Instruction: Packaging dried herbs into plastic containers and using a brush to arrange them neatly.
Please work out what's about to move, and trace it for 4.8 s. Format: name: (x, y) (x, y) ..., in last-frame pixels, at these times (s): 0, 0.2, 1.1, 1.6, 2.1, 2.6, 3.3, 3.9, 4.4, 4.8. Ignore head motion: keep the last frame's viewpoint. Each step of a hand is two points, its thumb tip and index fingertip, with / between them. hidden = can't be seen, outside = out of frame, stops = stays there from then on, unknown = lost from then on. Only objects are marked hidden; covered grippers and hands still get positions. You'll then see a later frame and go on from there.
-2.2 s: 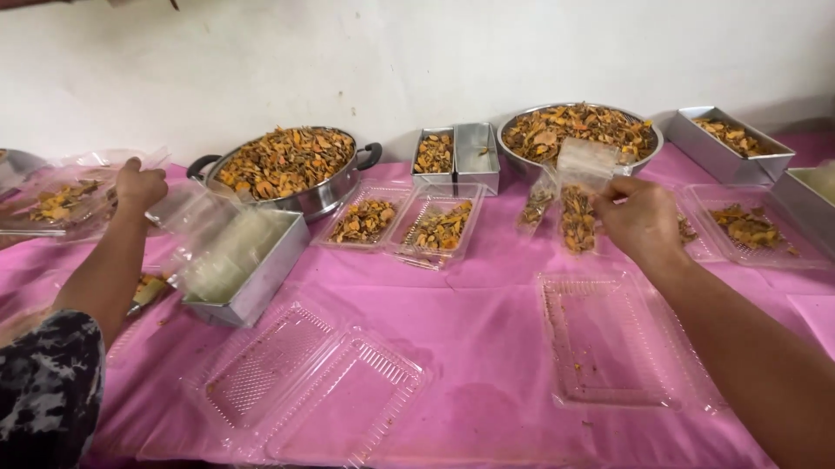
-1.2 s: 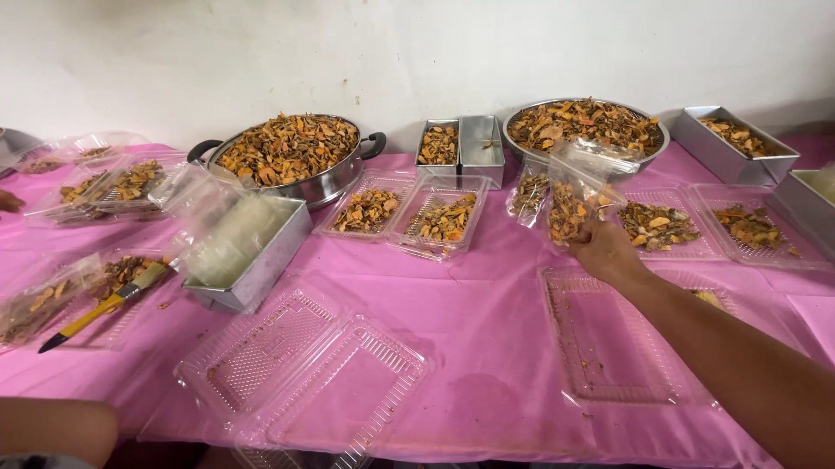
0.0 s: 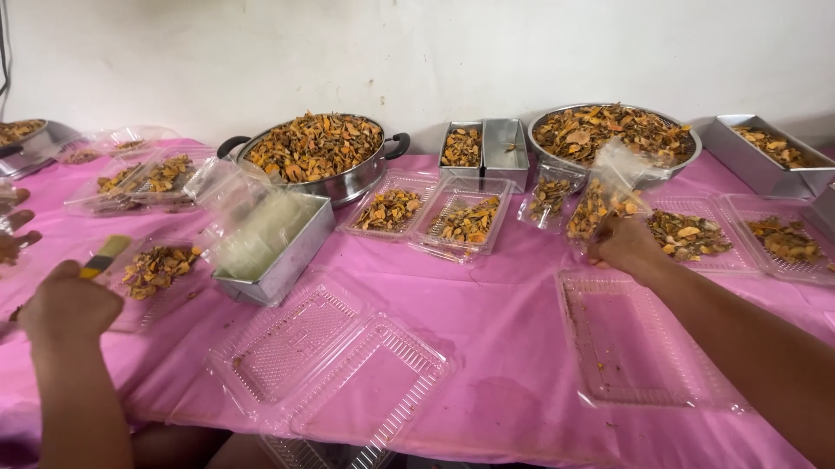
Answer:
yellow-handled brush: (736, 314) (736, 314) (706, 377) (679, 400) (304, 410) (221, 401) (316, 429) (737, 273) (722, 400) (636, 442)
empty clear clamshell container: (665, 343) (665, 343) (665, 343) (636, 315) (366, 330) (336, 330) (332, 326) stops
empty clear clamshell container: (329, 365) (329, 365) (329, 365) (329, 365) (329, 365) (329, 365) (333, 335) hidden hidden hidden
clear clamshell container with dried herbs: (736, 236) (736, 236) (736, 236) (736, 236) (736, 236) (736, 236) (736, 236) (722, 234) (714, 327) (627, 343)
left hand: (93, 312)/(95, 287) (101, 291)/(80, 294) (91, 263)/(87, 260) (187, 249)/(193, 256) (170, 250)/(171, 247) (166, 238)/(156, 247) (114, 270)/(131, 227) (175, 246)/(176, 242) (159, 254)/(164, 253) (130, 248)/(123, 238)
right hand: (589, 257)/(588, 244) (625, 235)/(627, 224) (718, 394)/(714, 349) (710, 397)/(678, 359) (315, 413)/(338, 407) (261, 408)/(265, 415) (348, 404)/(304, 382) (747, 280)/(717, 250) (729, 404)/(696, 371) (665, 432)/(619, 400)

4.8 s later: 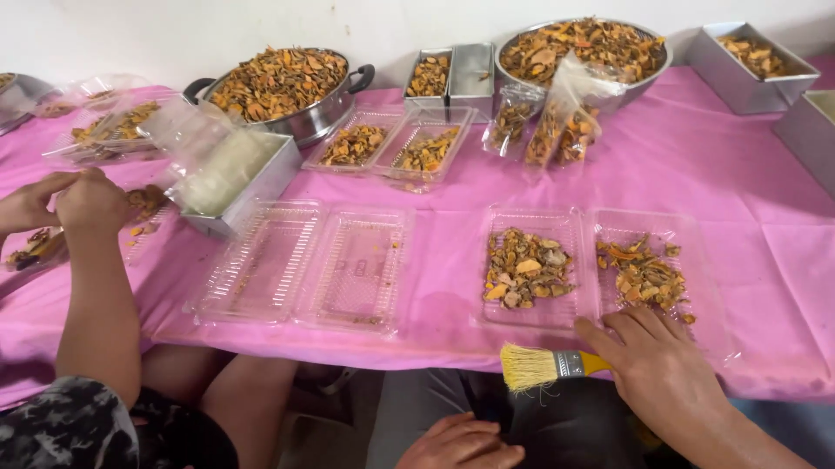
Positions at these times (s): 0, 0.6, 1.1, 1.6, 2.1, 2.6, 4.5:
yellow-handled brush: (587, 363) (612, 233) (549, 256) (533, 227) (583, 227) (580, 243) (637, 295)
left hand: (111, 201)/(103, 192) (111, 229)/(101, 183) (153, 205)/(163, 195) (139, 228)/(160, 200) (152, 183)/(143, 191) (124, 187)/(117, 186) (436, 267)/(441, 257)
right hand: (624, 356)/(581, 328) (632, 260)/(614, 249) (603, 264)/(560, 262) (570, 238)/(552, 237) (630, 224)/(619, 247) (622, 251)/(611, 267) (653, 358)/(632, 286)

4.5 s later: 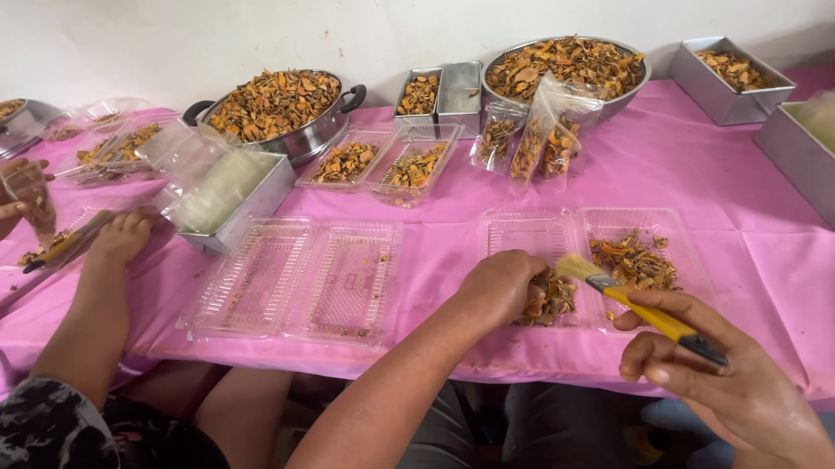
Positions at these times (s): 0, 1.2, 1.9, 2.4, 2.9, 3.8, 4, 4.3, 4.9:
yellow-handled brush: (639, 305) (653, 296) (640, 285) (721, 311) (712, 321) (658, 311) (676, 292) (695, 292) (719, 314)
left hand: (440, 280)/(444, 270) (534, 281)/(545, 234) (529, 251)/(535, 218) (503, 243)/(513, 240) (512, 290)/(535, 291) (526, 303)/(548, 252) (538, 316)/(563, 243) (528, 273)/(534, 207) (496, 239)/(517, 220)
right hand: (657, 368)/(634, 296) (687, 281)/(652, 284) (671, 266)/(639, 275) (772, 292)/(730, 302) (761, 306)/(720, 311) (696, 305)/(658, 302) (701, 287)/(670, 290) (748, 289)/(703, 290) (784, 316)/(732, 314)

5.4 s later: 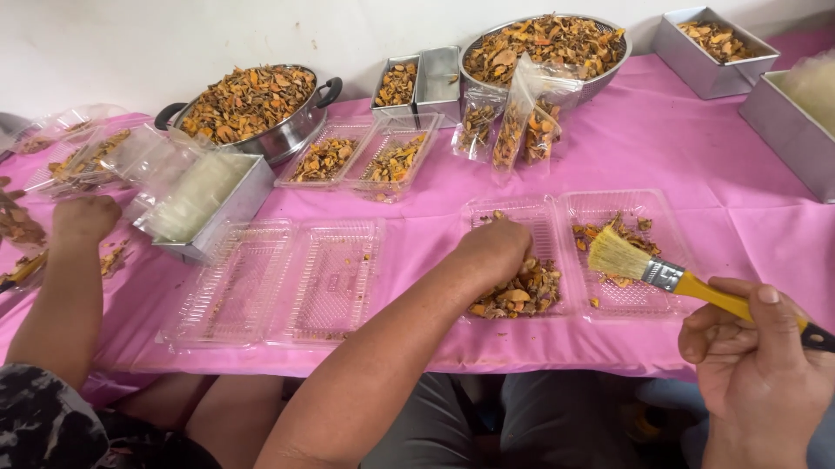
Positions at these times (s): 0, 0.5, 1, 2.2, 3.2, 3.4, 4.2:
yellow-handled brush: (705, 290) (680, 291) (602, 293) (679, 305) (671, 280) (652, 292) (703, 308)
left hand: (508, 258)/(517, 269) (515, 260)/(524, 262) (521, 256)/(522, 252) (518, 277)/(532, 276) (535, 282)/(569, 236) (541, 275)/(561, 232) (508, 255)/(519, 265)
right hand: (766, 291)/(716, 285) (714, 288)/(681, 283) (624, 285)/(602, 286) (709, 294)/(681, 294) (692, 285)/(666, 279) (694, 282)/(657, 283) (743, 299)/(710, 299)

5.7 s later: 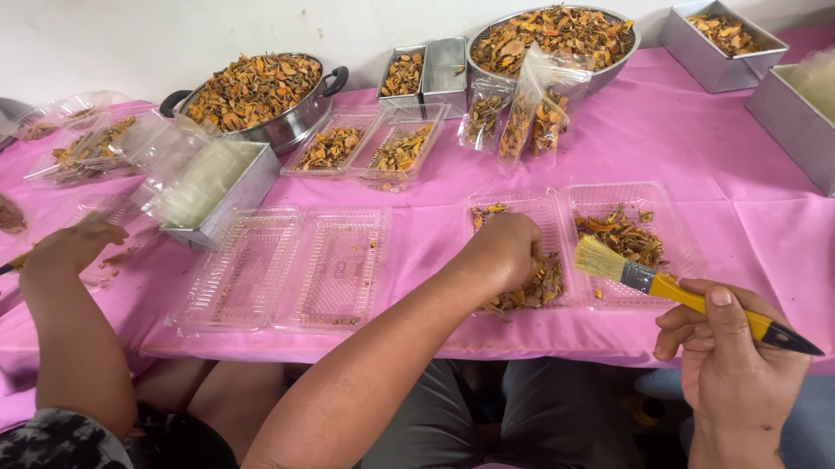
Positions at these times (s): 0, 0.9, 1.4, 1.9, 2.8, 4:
yellow-handled brush: (685, 294) (672, 295) (709, 298) (706, 296) (658, 293) (639, 255)
left hand: (527, 267)/(536, 274) (534, 219)/(539, 216) (480, 217)/(497, 220) (507, 270)/(525, 270) (524, 260)/(537, 266) (531, 226)/(538, 212)
right hand: (717, 287)/(686, 286) (714, 281)/(677, 285) (757, 289)/(715, 291) (751, 289)/(713, 289) (679, 283)/(658, 279) (683, 244)/(658, 254)

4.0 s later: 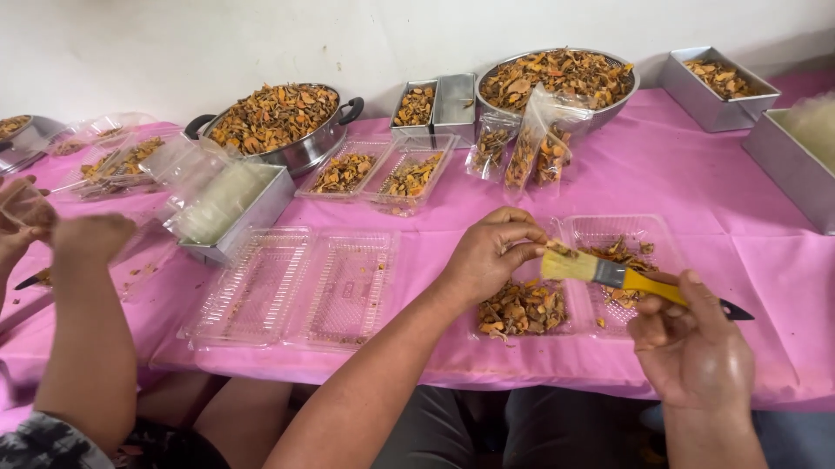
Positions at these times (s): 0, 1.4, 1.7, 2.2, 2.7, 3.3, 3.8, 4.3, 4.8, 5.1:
yellow-handled brush: (645, 283) (702, 313) (694, 318) (667, 323) (654, 330) (675, 310) (703, 325) (713, 334) (687, 336) (683, 336)
left hand: (540, 251)/(546, 238) (510, 308)/(526, 310) (504, 322)/(529, 319) (519, 306)/(537, 296) (528, 291)/(534, 267) (532, 287)/(545, 255) (525, 222)/(526, 231) (516, 272)/(529, 268) (507, 303)/(519, 304) (528, 316)/(521, 307)
right hand: (687, 274)/(664, 282) (751, 311)/(710, 308) (741, 312)/(702, 311) (703, 320)/(675, 317) (669, 331)/(653, 322) (704, 313)/(679, 314) (724, 316)/(701, 312) (732, 326)/(710, 321) (705, 333)/(684, 322) (700, 329)/(677, 324)

